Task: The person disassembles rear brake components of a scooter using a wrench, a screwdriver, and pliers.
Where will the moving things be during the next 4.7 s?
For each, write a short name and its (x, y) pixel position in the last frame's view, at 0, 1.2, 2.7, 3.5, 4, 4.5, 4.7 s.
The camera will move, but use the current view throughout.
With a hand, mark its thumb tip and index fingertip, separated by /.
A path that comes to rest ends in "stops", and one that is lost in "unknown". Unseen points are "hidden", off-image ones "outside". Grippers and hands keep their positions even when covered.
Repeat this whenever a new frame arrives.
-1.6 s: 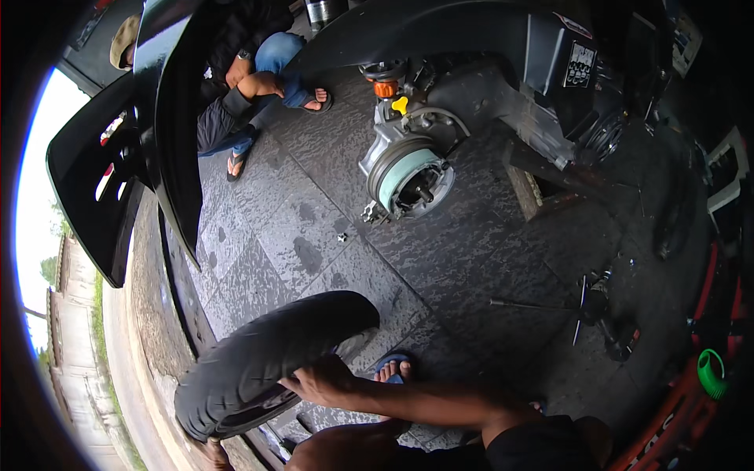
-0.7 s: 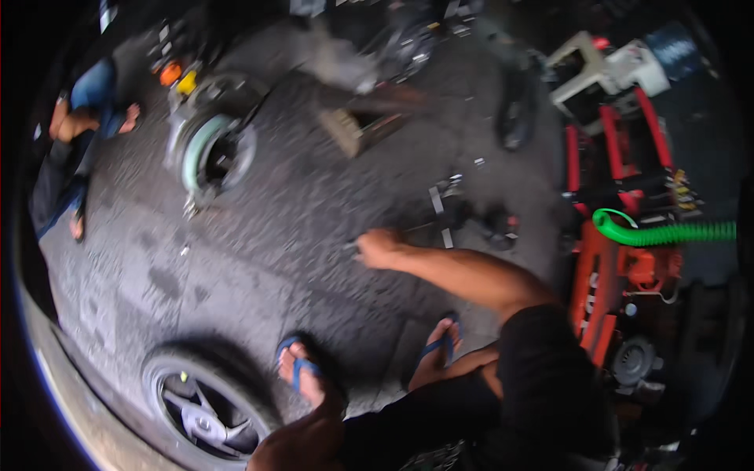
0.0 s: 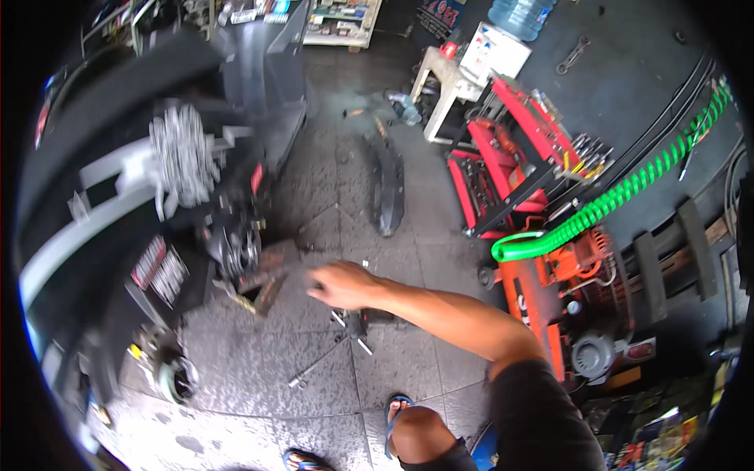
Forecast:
left hand: outside outside (502, 204)/(509, 218) (498, 239)/(515, 250) (498, 317)/(505, 338) outside outside
right hand: (315, 293)/(322, 285) (553, 134)/(553, 132) (550, 203)/(551, 215) (539, 192)/(538, 199) (530, 87)/(531, 91) (511, 94)/(516, 94) (517, 92)/(522, 92)

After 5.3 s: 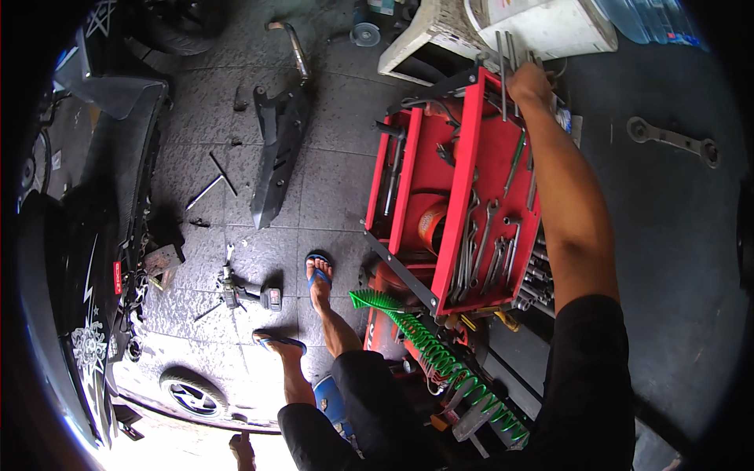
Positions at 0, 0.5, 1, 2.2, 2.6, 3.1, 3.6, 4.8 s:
long T-handle socket wrench: (528, 85) (574, 83) hidden (237, 389) (245, 412) (227, 449) (186, 456) (117, 388)
yellow-handled screwdriver: (507, 319) (507, 319) (507, 319) (504, 323) (463, 330) (308, 372) (276, 411) (198, 463)
left hand: (244, 427)/(245, 435) (249, 422)/(254, 433) (252, 395)/(266, 399) (253, 389)/(260, 404) (258, 402)/(265, 413) (254, 438)/(254, 436) (208, 454)/(214, 455) (126, 389)/(126, 386)
right hand: (507, 69)/(521, 69) (608, 76)/(617, 88) (334, 304)/(332, 291) (456, 325)/(471, 308) (449, 323)/(458, 314) (326, 357)/(328, 348) (279, 396)/(290, 394) (198, 458)/(196, 461)

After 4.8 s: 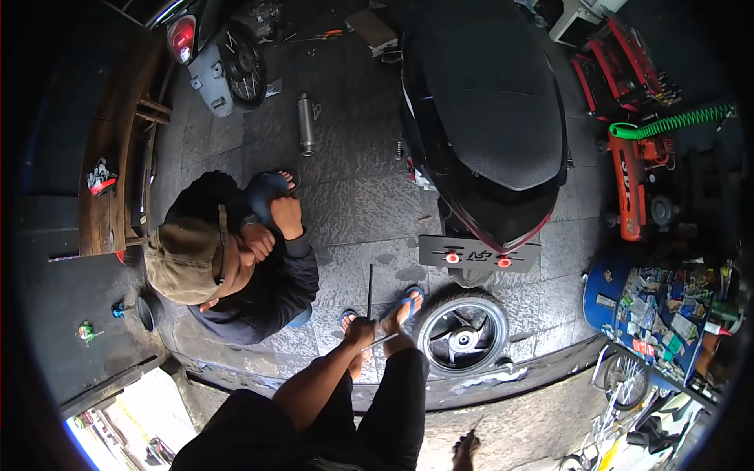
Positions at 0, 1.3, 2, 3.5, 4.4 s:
long T-handle socket wrench: (370, 306) (392, 209) (392, 209) (388, 209) (390, 220)
yellow-handled screwdriver: (472, 432) (400, 274) stops
small L-shaped hex key: hidden (429, 216) (455, 214) hidden hidden
left hand: (371, 322)/(367, 322) (428, 215)/(430, 211) (382, 218)/(378, 214) (357, 181)/(345, 195) (361, 201)/(363, 209)
right hand: (473, 423)/(466, 432) (419, 227)/(423, 224) (451, 211)/(447, 209) (462, 219)/(454, 219) (458, 210)/(454, 212)

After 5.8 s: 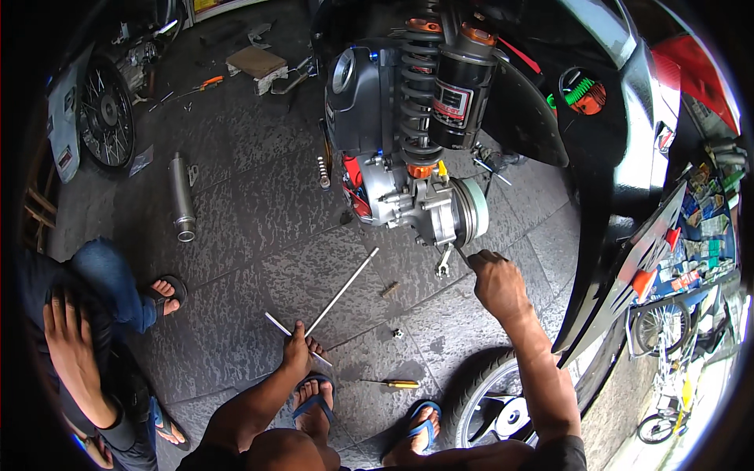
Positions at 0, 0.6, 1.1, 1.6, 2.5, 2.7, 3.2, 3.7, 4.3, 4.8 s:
long T-handle socket wrench: (336, 297) (324, 288) (313, 290) stops
small L-shaped hex key: (462, 253) (462, 253) (474, 262) (474, 270) (475, 260) (480, 264) (480, 263) stops
left hand: (298, 315)/(306, 339) (279, 298)/(270, 297) (471, 243)/(469, 256) (468, 238)/(471, 249) stops
right hand: (485, 267)/(475, 258) (470, 265)/(469, 245) (485, 260)/(480, 251) (477, 247)/(470, 255) stops

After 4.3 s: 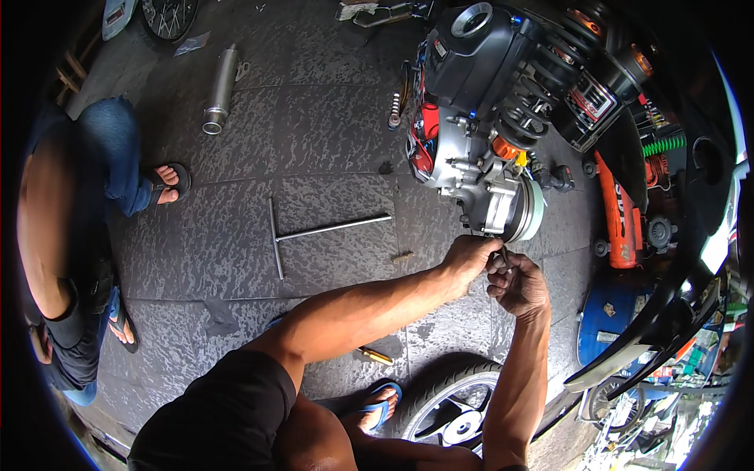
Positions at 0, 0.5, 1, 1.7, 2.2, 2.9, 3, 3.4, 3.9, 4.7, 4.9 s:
left hand: (503, 236)/(504, 249) (504, 236)/(501, 247) (503, 235)/(499, 246) (504, 234)/(501, 247) (503, 236)/(502, 247) (503, 236)/(503, 247) (504, 235)/(503, 246) (505, 236)/(503, 250) (505, 236)/(502, 250) (494, 237)/(488, 250) (510, 249)/(505, 262)
right hand: (513, 248)/(503, 256) (512, 247)/(503, 255) (514, 245)/(503, 257) (511, 245)/(501, 256) (510, 240)/(500, 251) (514, 243)/(504, 257) (512, 244)/(504, 256) (513, 244)/(501, 257) (510, 251)/(504, 262) (411, 313)/(418, 321) (418, 314)/(425, 312)

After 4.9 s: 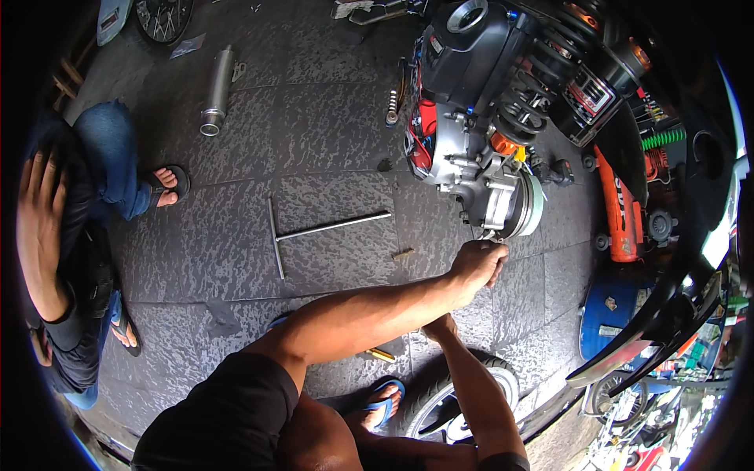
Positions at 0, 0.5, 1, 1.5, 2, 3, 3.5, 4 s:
scooter wheel with black tire: (456, 410) (456, 410) (456, 410) (456, 410) (467, 405) (497, 399) stops
small L-shaped hex key: hidden hidden hidden (429, 329) (426, 327) (414, 318) (414, 318) (420, 309)
left hand: (510, 244)/(504, 257) (502, 232)/(501, 245) (500, 234)/(499, 249) (524, 236)/(519, 256) (504, 232)/(506, 250) (480, 232)/(489, 252) (439, 244)/(444, 257) (432, 226)/(433, 237)
right hand: (419, 310)/(426, 308) (418, 307)/(427, 306) (414, 306)/(423, 308) (429, 315)/(435, 310) (426, 388)/(453, 395) (515, 281)/(500, 285) (497, 237)/(493, 250) (419, 312)/(425, 316)

